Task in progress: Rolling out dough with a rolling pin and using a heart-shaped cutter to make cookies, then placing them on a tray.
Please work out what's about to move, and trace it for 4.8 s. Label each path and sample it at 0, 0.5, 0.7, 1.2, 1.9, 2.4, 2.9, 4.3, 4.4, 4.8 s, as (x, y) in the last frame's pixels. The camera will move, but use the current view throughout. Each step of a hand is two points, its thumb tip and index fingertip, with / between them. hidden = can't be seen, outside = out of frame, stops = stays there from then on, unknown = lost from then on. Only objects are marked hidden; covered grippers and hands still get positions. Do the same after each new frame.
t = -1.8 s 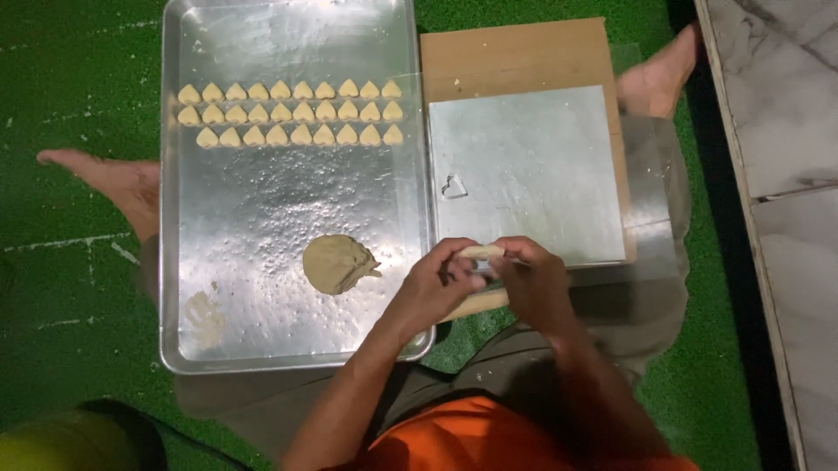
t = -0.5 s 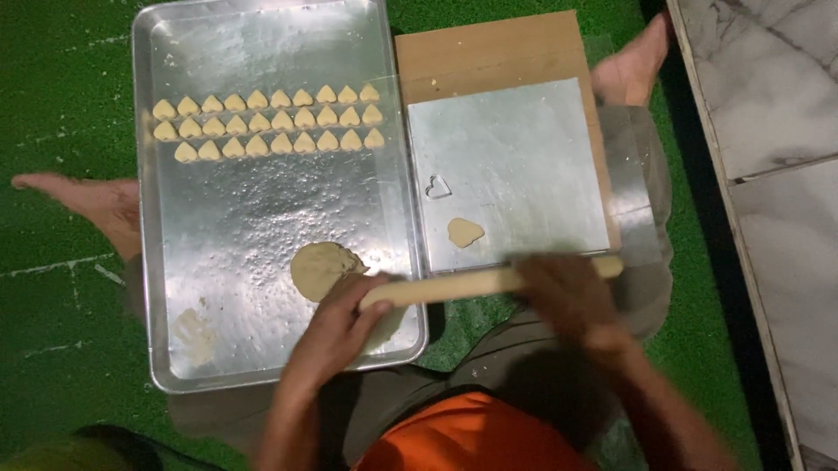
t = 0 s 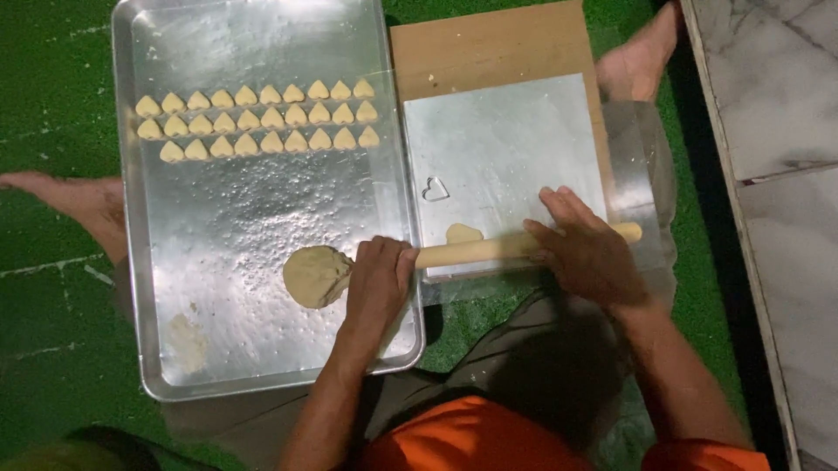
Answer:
wooden rolling pin: (504, 247) (508, 219) (505, 207) (506, 231) (500, 210) (501, 221) (504, 214) (503, 223) (503, 237) (509, 246)
left hand: (417, 251)/(411, 250) (407, 199)/(396, 170) (406, 176)/(386, 147) (413, 223)/(411, 192) (405, 179)/(386, 145) (412, 199)/(397, 169) (408, 184)/(396, 154) (414, 195)/(394, 163) (420, 223)/(403, 187) (430, 249)/(408, 208)
right hand: (540, 242)/(534, 219) (530, 180)/(526, 147) (529, 161)/(528, 128) (521, 209)/(532, 169) (524, 155)/(532, 117) (525, 182)/(531, 144) (530, 170)/(534, 133) (524, 186)/(533, 145) (523, 213)/(535, 168) (535, 223)/(541, 186)

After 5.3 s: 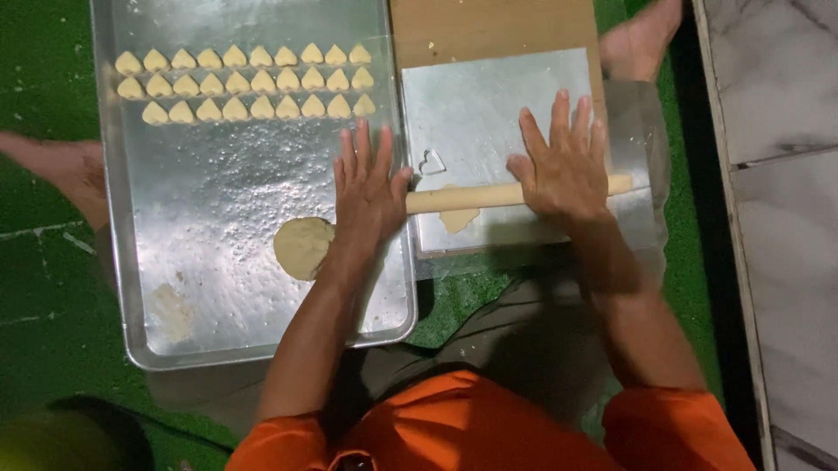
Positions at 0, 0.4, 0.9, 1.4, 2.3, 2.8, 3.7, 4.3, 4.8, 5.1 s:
wooden rolling pin: (496, 195) (499, 232) (480, 302) (466, 290) (483, 291) (483, 291) (472, 306) (499, 238) (497, 204) (495, 207)
small flat piece of dough: (458, 213) (458, 213) (458, 213) (455, 222) (447, 236) (451, 210) (455, 224) stops
left hand: (407, 170)/(385, 131) (424, 245)/(406, 202) (398, 327)/(405, 297) (399, 340)/(400, 305) (442, 242)/(450, 222) (428, 229)/(442, 216) (395, 350)/(407, 292) (419, 251)/(418, 225) (409, 185)/(404, 159) (410, 195)/(402, 163)
right hand: (514, 156)/(529, 112) (517, 223)/(532, 179) (480, 225)/(488, 207) (468, 222)/(473, 215) (466, 242)/(464, 215) (500, 290)/(493, 286) (481, 302)/(475, 287) (492, 248)/(490, 229) (495, 177)/(492, 144) (492, 186)/(493, 152)

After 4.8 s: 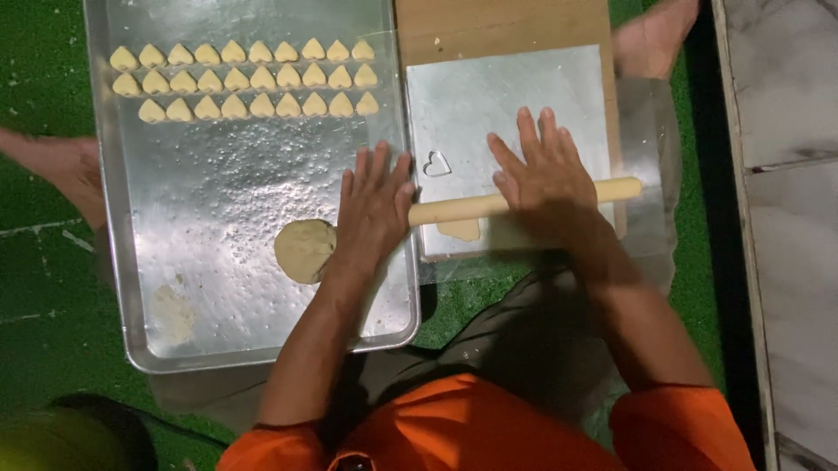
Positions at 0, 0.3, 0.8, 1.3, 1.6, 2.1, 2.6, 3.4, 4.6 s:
wooden rolling pin: (501, 204) (499, 207) (502, 207) (498, 218) (498, 251) (445, 303) (457, 303) (451, 296) (451, 296)
left hand: (410, 184)/(405, 156) (411, 195)/(403, 161) (414, 183)/(403, 146) (418, 217)/(403, 177) (409, 273)/(410, 244) (360, 324)/(362, 303) (406, 326)/(407, 301) (428, 223)/(437, 212) (438, 199)/(447, 185)
right hand: (500, 176)/(496, 142) (496, 185)/(497, 149) (506, 177)/(505, 143) (498, 205)/(505, 168) (510, 254)/(504, 221) (471, 301)/(467, 278) (451, 186)/(443, 171) (459, 207)/(462, 209) (509, 199)/(509, 181)

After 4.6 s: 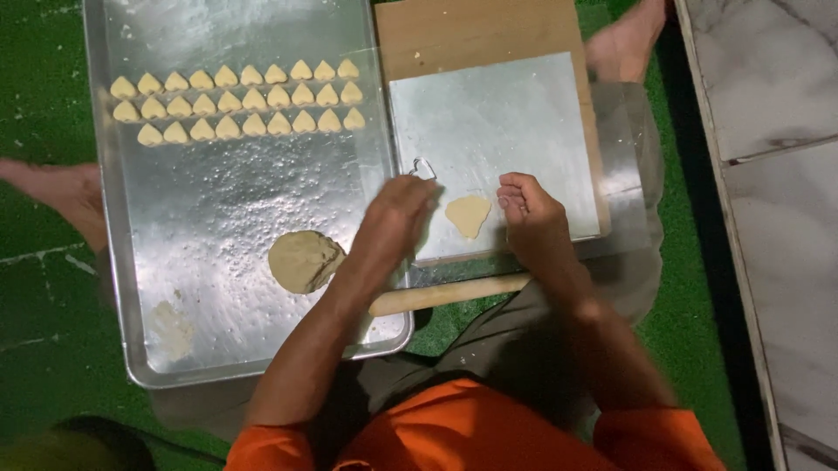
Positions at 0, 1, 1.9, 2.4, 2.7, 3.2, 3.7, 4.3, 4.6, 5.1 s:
metal heart-shaped cutter: (422, 170) (459, 202) (471, 205) (471, 219) stops
left hand: (435, 201)/(443, 188) (462, 226)/(459, 202) (462, 223)/(466, 190) (461, 229)/(465, 213) (462, 228)/(467, 211) (456, 227)/(467, 205) (458, 225)/(467, 217) (454, 221)/(464, 213) (452, 218)/(464, 209) (463, 226)/(470, 212)
right hand: (504, 199)/(503, 182) (478, 216)/(467, 192) (479, 221)/(481, 201) (477, 228)/(484, 216) (476, 229)/(485, 217) (479, 230)/(486, 211) (489, 222)/(488, 213) (501, 214)/(494, 207) (493, 213)/(487, 207) (477, 222)/(476, 206)

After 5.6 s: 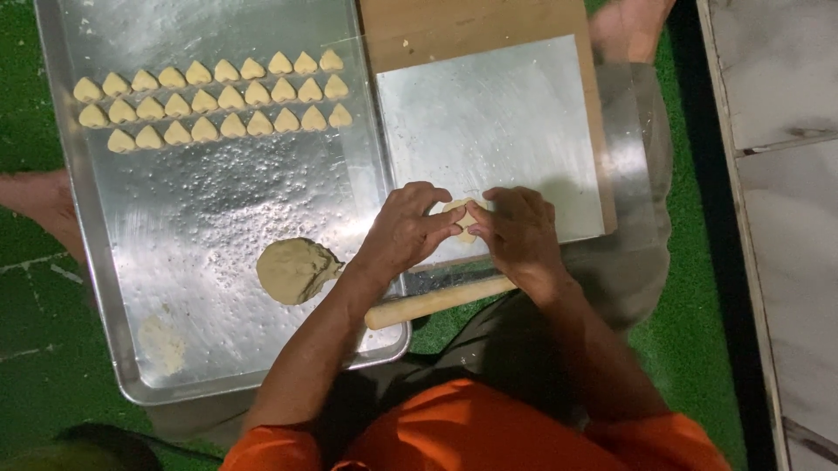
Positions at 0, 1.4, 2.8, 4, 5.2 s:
small flat piece of dough: (466, 218) (466, 218) (469, 233) (470, 249) (450, 257)
metal heart-shaped cutter: (466, 218) (466, 218) (467, 225) (469, 241) (449, 250)
left hand: (461, 229)/(465, 215) (451, 211)/(455, 206) (456, 226)/(456, 216) (444, 249)/(460, 245) (408, 243)/(429, 238)
right hand: (474, 226)/(466, 204) (470, 228)/(479, 185) (478, 222)/(476, 208) (504, 236)/(500, 227) (475, 227)/(484, 199)

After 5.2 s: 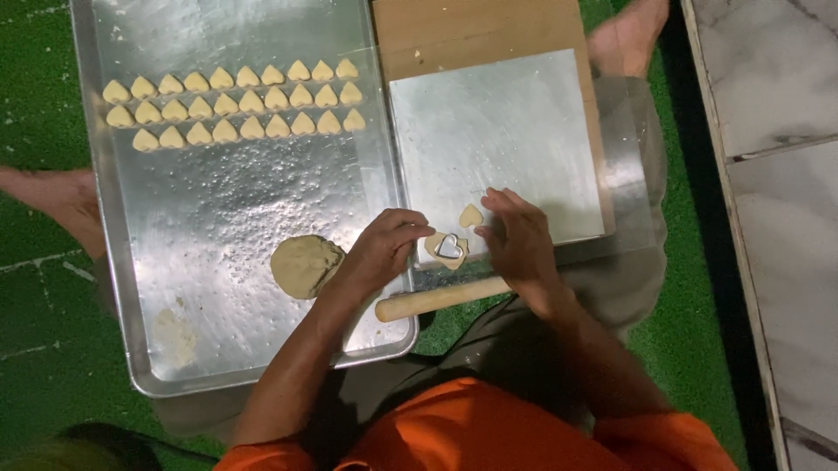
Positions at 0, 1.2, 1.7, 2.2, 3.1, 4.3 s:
heart-shaped dough cookie: (470, 217) (466, 220) (465, 219) (466, 218) (458, 213) (86, 150)
left hand: (410, 239)/(430, 234) (452, 223)/(464, 202) (442, 217)/(462, 202) (445, 218)/(465, 202) (453, 225)/(458, 201) (72, 152)/outside

